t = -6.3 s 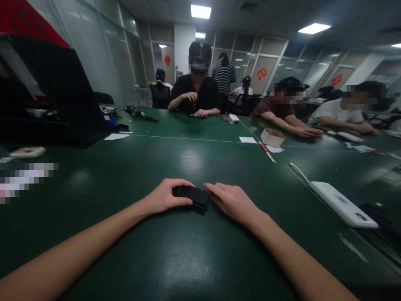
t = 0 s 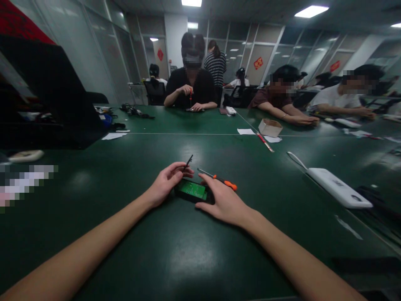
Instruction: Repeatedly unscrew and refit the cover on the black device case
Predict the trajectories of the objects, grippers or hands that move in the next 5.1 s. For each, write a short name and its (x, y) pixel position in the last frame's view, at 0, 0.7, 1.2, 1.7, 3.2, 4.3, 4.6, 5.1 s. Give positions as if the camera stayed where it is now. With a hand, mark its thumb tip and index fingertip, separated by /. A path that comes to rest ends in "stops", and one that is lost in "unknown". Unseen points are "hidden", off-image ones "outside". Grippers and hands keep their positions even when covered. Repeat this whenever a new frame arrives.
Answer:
flat black case cover: (187, 165) (193, 186) (196, 187) (199, 181) (195, 190) (192, 181) (192, 181) (197, 175)
black case with green circuit board: (193, 191) (196, 192) (198, 191) (199, 185) (195, 192) (192, 183) (192, 182) (196, 176)
left hand: (183, 173)/(187, 167) (195, 194)/(197, 179) (198, 195)/(199, 179) (194, 184)/(196, 171) (194, 183)/(194, 176) (197, 178)/(203, 173) (195, 177)/(203, 174) (204, 187)/(204, 178)
right hand: (198, 205)/(199, 174) (206, 199)/(203, 169) (206, 197)/(203, 171) (209, 191)/(206, 173) (204, 190)/(202, 179) (191, 184)/(187, 188) (191, 186)/(188, 189) (196, 181)/(193, 183)

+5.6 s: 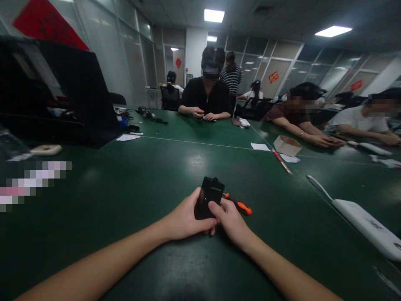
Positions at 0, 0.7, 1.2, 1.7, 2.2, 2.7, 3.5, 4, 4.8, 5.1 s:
flat black case cover: (210, 201) (208, 196) (209, 199) (195, 179) (193, 175) (194, 175) (197, 179) stops
black case with green circuit board: (209, 201) (207, 196) (206, 197) (194, 179) (191, 175) (191, 174) (193, 177) stops
orange and black screwdriver: (233, 201) (233, 201) (233, 201) (231, 198) (224, 208) (224, 211) stops
left hand: (219, 222)/(217, 201) (217, 221)/(218, 198) (217, 224)/(220, 201) (207, 196)/(204, 188) (204, 190)/(200, 185) (203, 188)/(198, 184) (200, 189)/(194, 188) stops
right hand: (208, 202)/(202, 204) (205, 197)/(202, 203) (204, 200)/(200, 201) (229, 200)/(229, 193) (218, 206)/(215, 212) (219, 206)/(213, 212) (215, 209)/(210, 206) (217, 209)/(210, 206) (220, 206)/(212, 204) (219, 204)/(211, 202)

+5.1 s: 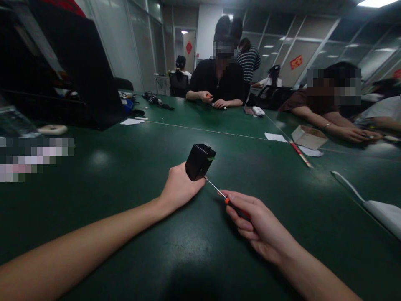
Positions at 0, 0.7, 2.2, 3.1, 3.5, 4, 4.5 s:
flat black case cover: (202, 166) (196, 159) (203, 169) stops
black case with green circuit board: (199, 163) (195, 159) (204, 171) stops
orange and black screwdriver: (231, 204) (242, 200) (239, 202) (233, 200) (233, 205) (233, 204) (233, 200)
left hand: (205, 177)/(199, 176) (207, 173)/(199, 175) (207, 178)/(203, 163) stops
right hand: (226, 195)/(216, 192) (234, 198)/(224, 184) (239, 208)/(221, 188) (229, 194)/(222, 192) (230, 193)/(222, 189) (230, 194)/(222, 187) (228, 199)/(220, 192)

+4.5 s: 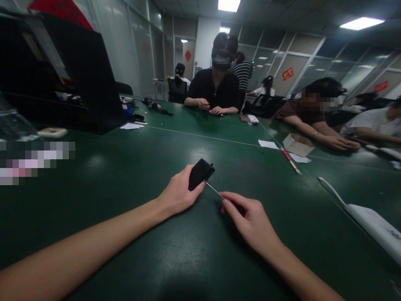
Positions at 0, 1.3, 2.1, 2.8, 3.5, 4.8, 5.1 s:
flat black case cover: (199, 174) (209, 207) (201, 196) (201, 197) (199, 192) (204, 202) (205, 202)
black case with green circuit board: (200, 176) (213, 213) (204, 200) (203, 201) (201, 196) (205, 210) (205, 210)
orange and black screwdriver: (227, 202) (231, 205) (247, 204) (246, 206) (242, 204) (226, 202) (224, 201)
left hand: (205, 182)/(201, 171) (220, 222)/(220, 200) (209, 205)/(205, 191) (211, 209)/(206, 192) (209, 201)/(206, 188) (208, 215)/(208, 195) (209, 216)/(210, 195)
right hand: (223, 201)/(216, 195) (220, 202)/(216, 204) (248, 210)/(235, 204) (248, 211)/(235, 207) (239, 202)/(231, 204) (226, 205)/(218, 195) (223, 207)/(214, 197)

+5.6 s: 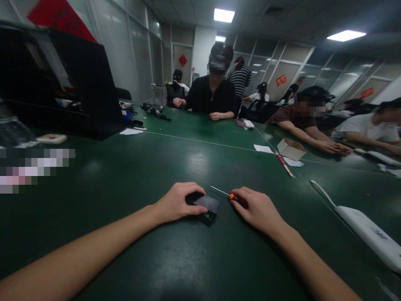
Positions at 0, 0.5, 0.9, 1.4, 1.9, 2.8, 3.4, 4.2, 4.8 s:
flat black case cover: (203, 201) (198, 178) (183, 171) (177, 166) (185, 167) (201, 181) (204, 195) (211, 191) (211, 189)
black case with green circuit board: (202, 212) (202, 212) (196, 206) (206, 183) (202, 194) (205, 197) (205, 202) (210, 200) (211, 196)
orange and black screwdriver: (236, 198) (233, 197) (251, 212) stops
left hand: (208, 211)/(206, 198) (195, 182)/(200, 184) (177, 160)/(189, 172) (174, 161)/(186, 163) (181, 162)/(195, 163) (200, 187)/(205, 176) (206, 204)/(211, 186) (203, 195)/(206, 183) (198, 182)/(206, 180)
right hand: (233, 201)/(230, 197) (227, 203)/(225, 190) (208, 221)/(204, 204) (218, 189)/(220, 181) (214, 203)/(212, 191) (214, 204)/(212, 191) (216, 211)/(215, 197) (220, 206)/(228, 185) (221, 203)/(229, 180)

